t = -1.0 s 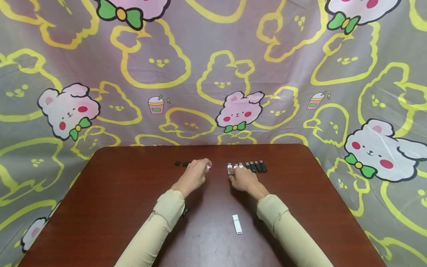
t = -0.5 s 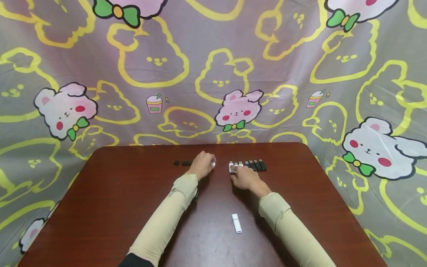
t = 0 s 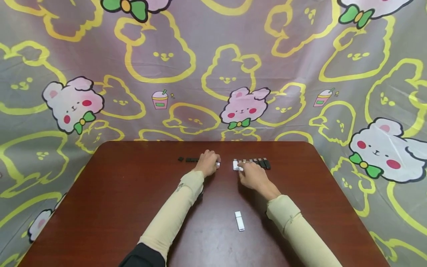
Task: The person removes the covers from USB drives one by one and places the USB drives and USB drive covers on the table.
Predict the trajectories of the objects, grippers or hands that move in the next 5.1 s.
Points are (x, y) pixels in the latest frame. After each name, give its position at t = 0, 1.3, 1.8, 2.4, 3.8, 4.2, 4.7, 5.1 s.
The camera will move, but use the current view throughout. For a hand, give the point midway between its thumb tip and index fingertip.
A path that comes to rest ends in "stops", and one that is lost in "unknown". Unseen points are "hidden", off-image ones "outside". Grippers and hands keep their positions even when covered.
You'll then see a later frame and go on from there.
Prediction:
white USB drive: (240, 223) (240, 223) (240, 222) (239, 195) (233, 179) (232, 184) (236, 183) (243, 169)
white USB drive cover: (238, 214) (238, 214) (237, 213) (237, 187) (227, 175) (226, 180) (231, 178) (212, 167)
left hand: (219, 164) (215, 164) (210, 185) (217, 186) (233, 180) (231, 184) (234, 182) unknown
right hand: (239, 169) (234, 187) (238, 222) (236, 195) (231, 188) (233, 194) (235, 192) unknown

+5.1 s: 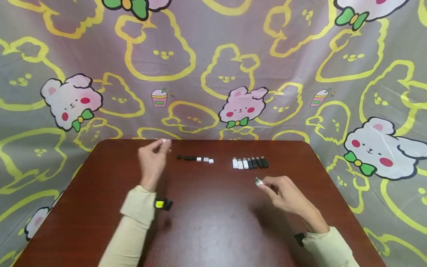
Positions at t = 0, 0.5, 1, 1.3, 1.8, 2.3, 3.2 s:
white USB drive: (242, 166) (249, 151) (235, 149) (229, 159) (229, 163) stops
white USB drive cover: (211, 165) (190, 153) (200, 167) (204, 168) (203, 166) (212, 157) (221, 160)

